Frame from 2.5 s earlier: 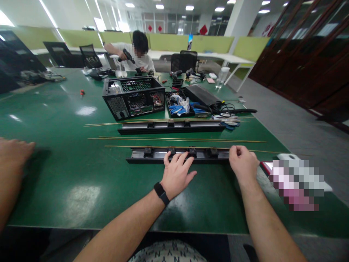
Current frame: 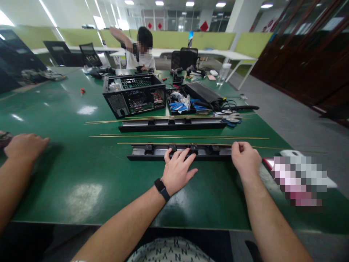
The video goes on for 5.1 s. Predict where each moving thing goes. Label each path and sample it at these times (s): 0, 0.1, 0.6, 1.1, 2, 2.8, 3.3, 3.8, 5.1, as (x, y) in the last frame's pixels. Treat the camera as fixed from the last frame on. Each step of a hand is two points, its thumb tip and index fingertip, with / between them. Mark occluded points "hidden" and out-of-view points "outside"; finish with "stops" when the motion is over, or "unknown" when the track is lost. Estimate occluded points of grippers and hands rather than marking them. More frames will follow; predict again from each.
long thin brass rod: (219, 145) (222, 145) (221, 145) (220, 145) (223, 145) (222, 145) (227, 145) (229, 145) (222, 146)
left hand: (196, 168)/(197, 156) (196, 169)/(197, 156) (197, 169)/(196, 156) (197, 168)/(195, 156) (196, 168)/(196, 156) (196, 168)/(195, 155) (195, 168)/(195, 155) (196, 169)/(195, 155) (186, 157)/(183, 146)

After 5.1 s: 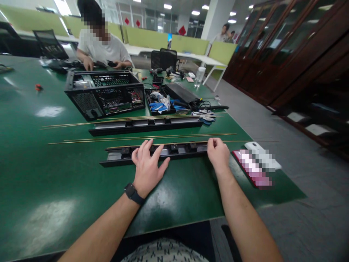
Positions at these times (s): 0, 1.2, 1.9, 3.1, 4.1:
long thin brass rod: (199, 143) (200, 142) (196, 142) (190, 143) (184, 143)
right hand: (210, 139)/(208, 142) (205, 140)/(204, 142) (206, 139)/(205, 141) (204, 139)/(204, 142) (202, 140)/(202, 142)

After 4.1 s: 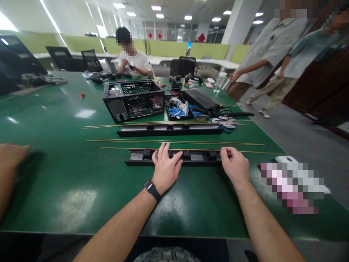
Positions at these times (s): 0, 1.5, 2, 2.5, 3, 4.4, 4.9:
long thin brass rod: (202, 150) (200, 150) (198, 149) (196, 150) (195, 150) (187, 150) (188, 149)

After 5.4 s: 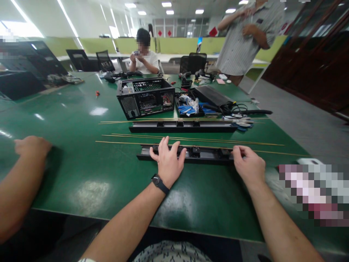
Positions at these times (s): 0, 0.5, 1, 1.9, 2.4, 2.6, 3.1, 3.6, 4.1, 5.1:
long thin brass rod: (197, 146) (197, 147) (197, 147) (197, 146) (194, 146) (193, 146) (192, 146) (190, 146) (188, 146) (186, 146)

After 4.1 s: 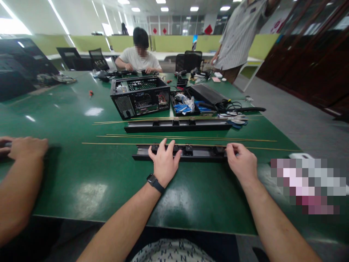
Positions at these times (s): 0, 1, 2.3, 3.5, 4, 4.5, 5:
long thin brass rod: (184, 145) (182, 145) (179, 145) stops
left hand: (178, 150)/(174, 142) (178, 150)/(175, 142) (178, 150)/(175, 142) (180, 150)/(176, 141) (181, 151)/(181, 147) (183, 152)/(183, 148) (183, 152)/(183, 149)

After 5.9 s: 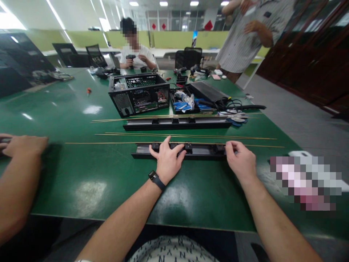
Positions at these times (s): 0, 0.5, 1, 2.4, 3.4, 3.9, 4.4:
long thin brass rod: (174, 143) (175, 143) (174, 142) (168, 143) (164, 143) (163, 142) (160, 142)

